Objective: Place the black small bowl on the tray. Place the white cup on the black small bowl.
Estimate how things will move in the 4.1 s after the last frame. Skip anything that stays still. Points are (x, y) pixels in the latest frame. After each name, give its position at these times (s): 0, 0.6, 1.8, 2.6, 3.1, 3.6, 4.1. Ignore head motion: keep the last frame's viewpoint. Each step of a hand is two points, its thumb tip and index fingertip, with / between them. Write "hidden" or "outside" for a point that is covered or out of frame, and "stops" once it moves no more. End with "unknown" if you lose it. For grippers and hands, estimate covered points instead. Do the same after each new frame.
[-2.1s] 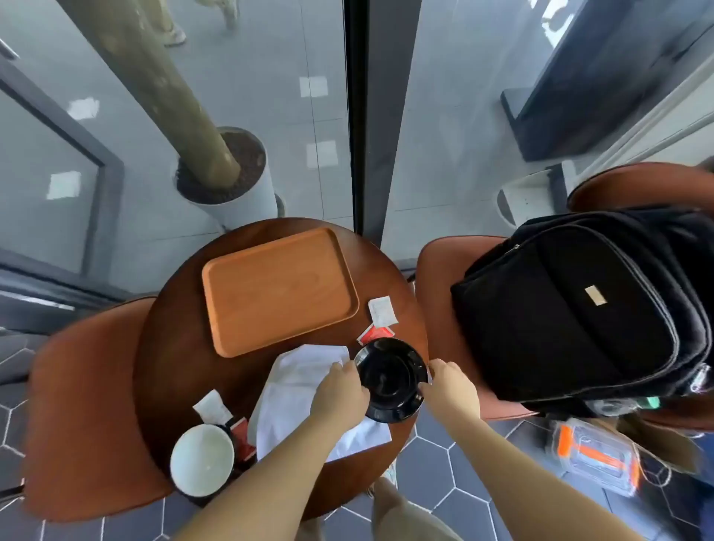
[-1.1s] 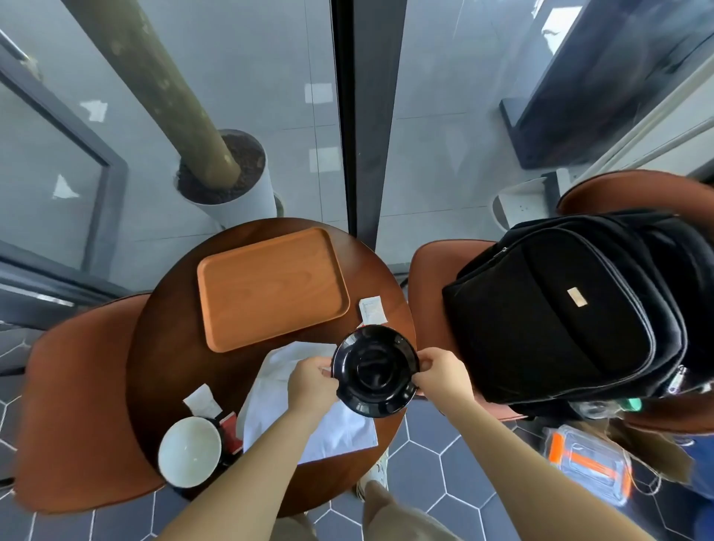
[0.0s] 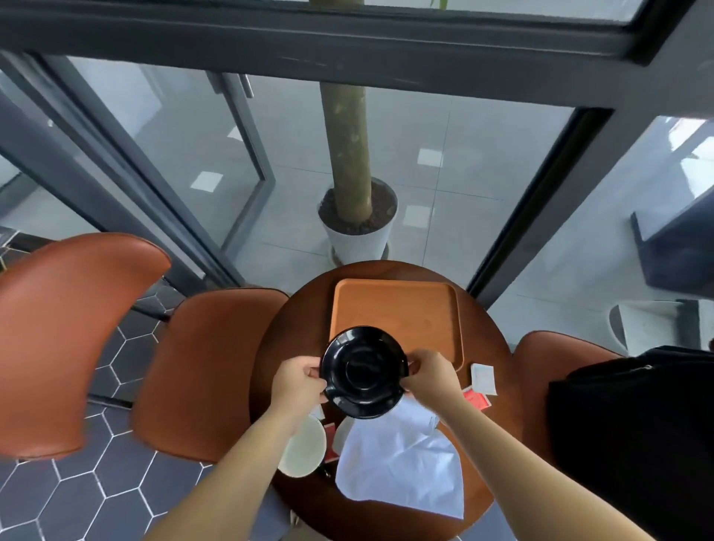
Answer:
black saucer: (364, 371) (284, 323) (264, 314) (263, 320) (255, 325) (259, 338) (266, 354)
left hand: (321, 388)/(334, 371) (274, 360)/(277, 343) (277, 383)/(261, 354) (289, 389)/(275, 369) (289, 388)/(276, 374) (289, 399)/(275, 375) (288, 399)/(274, 375)
right hand: (408, 383)/(401, 372) (342, 346)/(338, 340) (308, 363)/(311, 325) (291, 372)/(308, 318) (288, 373)/(306, 323) (289, 374)/(307, 325) (298, 372)/(307, 335)

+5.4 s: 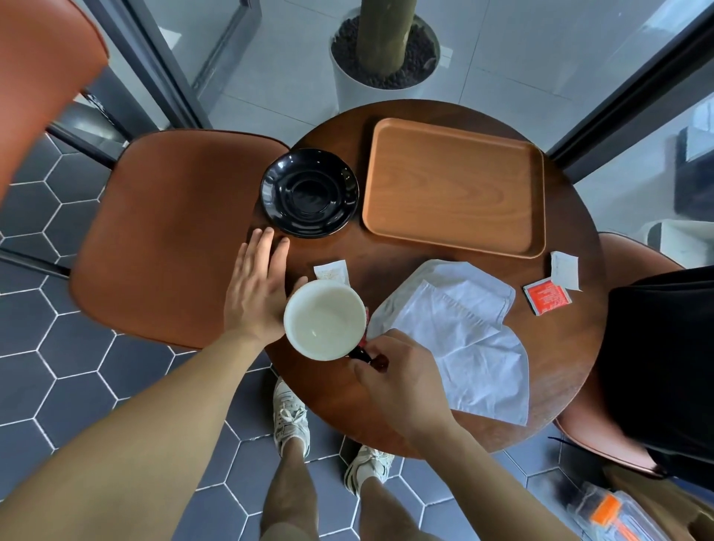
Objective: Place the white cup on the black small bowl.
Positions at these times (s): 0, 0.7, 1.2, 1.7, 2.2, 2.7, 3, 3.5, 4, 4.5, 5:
cup, white inside and black outside: (326, 321) (338, 213) (312, 169) (310, 179) stops
left hand: (303, 273)/(279, 240) (302, 275)/(280, 242) (300, 273)/(280, 242) (300, 273)/(280, 242) (300, 274)/(280, 242) (300, 275)/(279, 243) (298, 266)/(285, 251) (333, 222)/(309, 228) (312, 225)/(302, 240) (290, 222)/(278, 219) (292, 221)/(282, 209)
right hand: (354, 361)/(365, 364) (361, 253)/(365, 259) (326, 200)/(330, 217) (313, 216)/(324, 229) (374, 263)/(379, 246) (400, 303)/(413, 273) stops

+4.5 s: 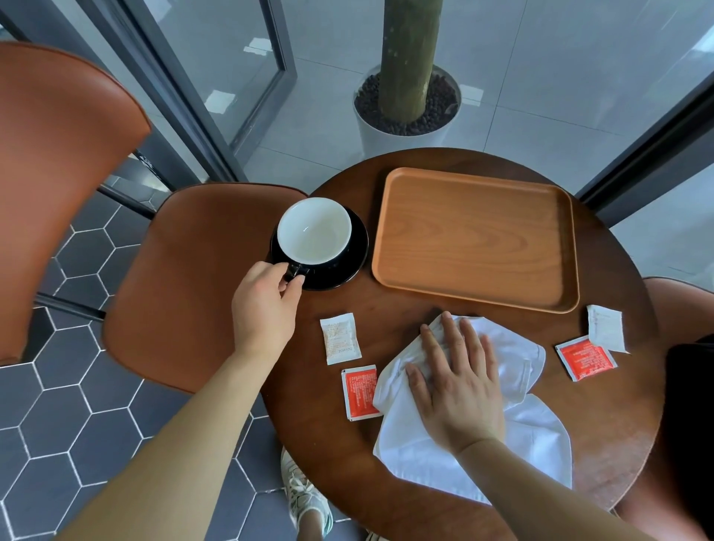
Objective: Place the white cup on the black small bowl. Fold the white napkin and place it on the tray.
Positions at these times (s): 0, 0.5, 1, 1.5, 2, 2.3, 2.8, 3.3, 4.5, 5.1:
white cloth napkin: (474, 408) (474, 408) (474, 408) (474, 408) (474, 408) (474, 408) (474, 408) (474, 408) (478, 422) (521, 395)
left hand: (296, 274)/(285, 271) (297, 274)/(289, 261) (295, 271)/(285, 257) (296, 272)/(283, 256) (297, 273)/(284, 257) (297, 275)/(286, 261) (297, 274)/(287, 260) (301, 275)/(286, 259) (426, 340)/(423, 352) (384, 335)/(387, 322)
right hand: (412, 363)/(427, 330) (412, 362)/(428, 328) (413, 362)/(428, 329) (413, 364)/(429, 329) (413, 362)/(429, 328) (413, 362)/(429, 328) (412, 363)/(428, 328) (413, 361)/(428, 328) (519, 384)/(520, 393) (606, 342)/(605, 341)

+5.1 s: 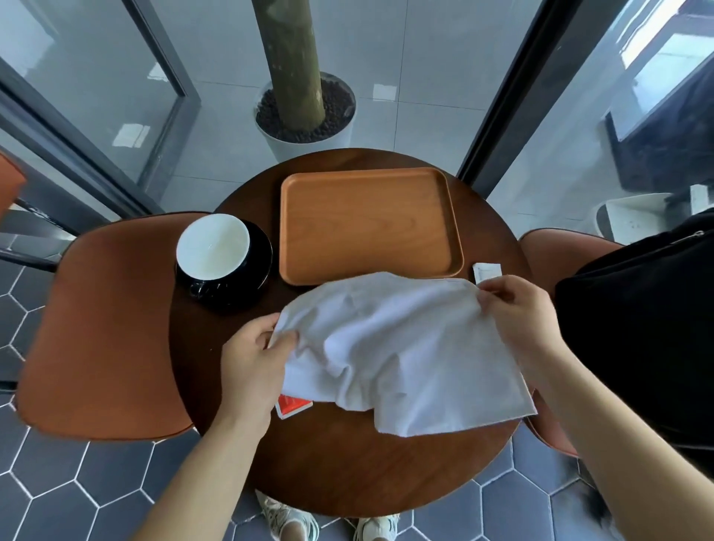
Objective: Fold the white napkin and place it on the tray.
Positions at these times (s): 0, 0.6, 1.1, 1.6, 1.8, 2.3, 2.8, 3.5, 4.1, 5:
white cloth napkin: (399, 351) (390, 306) (394, 307) (388, 308) (387, 310) (394, 324) (384, 335) (392, 340) (390, 342) (402, 353)
left hand: (292, 330)/(292, 318) (292, 317)/(271, 305) (284, 362)/(276, 338) (265, 322)/(247, 296) (279, 365)/(263, 337) (237, 323)/(231, 312) (261, 408)/(259, 377) (228, 431)/(257, 400) (237, 420)/(258, 407) (230, 421)/(250, 401)
right hand: (479, 291)/(475, 291) (487, 224)/(490, 210) (485, 346)/(500, 394) (492, 341)/(498, 357) (444, 400)/(454, 412) (528, 287)/(524, 292) (505, 421)/(510, 398) (534, 429)/(524, 422) (542, 420)/(532, 411) (562, 421)/(550, 408)

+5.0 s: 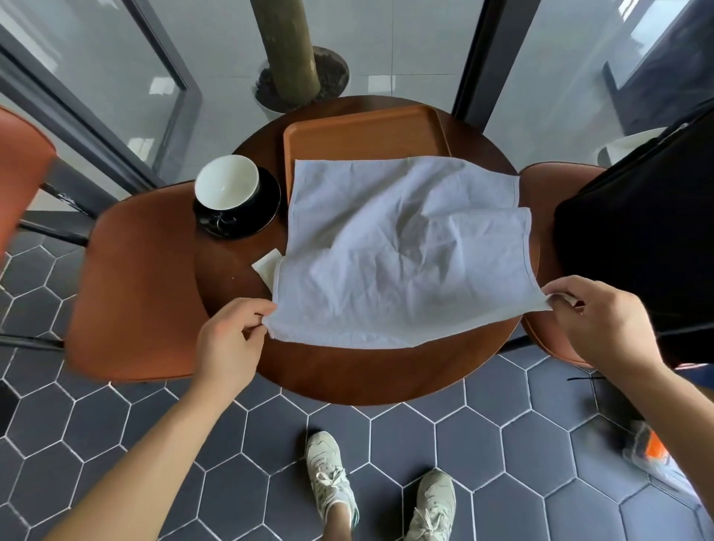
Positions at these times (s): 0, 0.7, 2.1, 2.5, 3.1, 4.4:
white cloth napkin: (404, 252) (404, 248) (405, 264) (411, 282) (399, 261) (391, 254)
left hand: (255, 331)/(272, 309) (288, 329)/(280, 302) (246, 318)/(247, 315) (246, 314)/(249, 310) (252, 269)/(257, 264) (274, 277)/(260, 271)
right hand: (557, 301)/(546, 292) (548, 291)/(547, 288) (584, 309)/(587, 305) (590, 302)/(591, 300) (556, 235)/(551, 231) (475, 248)/(476, 224)

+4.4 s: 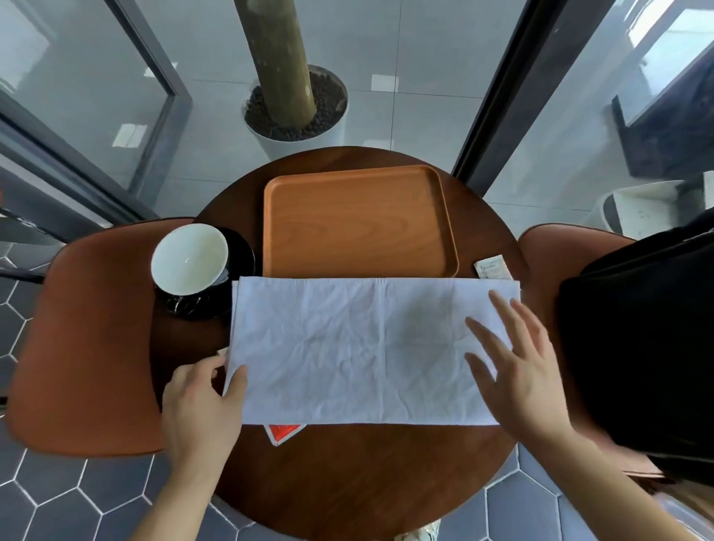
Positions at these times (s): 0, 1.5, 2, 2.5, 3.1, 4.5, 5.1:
white cloth napkin: (377, 350) (376, 355) (377, 356) (379, 365) (409, 365) (456, 357) (455, 355)
left hand: (241, 370)/(225, 360) (230, 408)/(221, 400) (217, 407)/(213, 397) (248, 397)/(253, 381) (393, 399)/(397, 381) (532, 422)/(526, 410) (437, 370)/(410, 325)
right hand: (472, 351)/(475, 321) (450, 380)/(463, 338) (431, 380)/(448, 329) (367, 361)/(377, 326) (364, 271)/(389, 287) (505, 294)/(517, 316) (516, 307)/(519, 294)

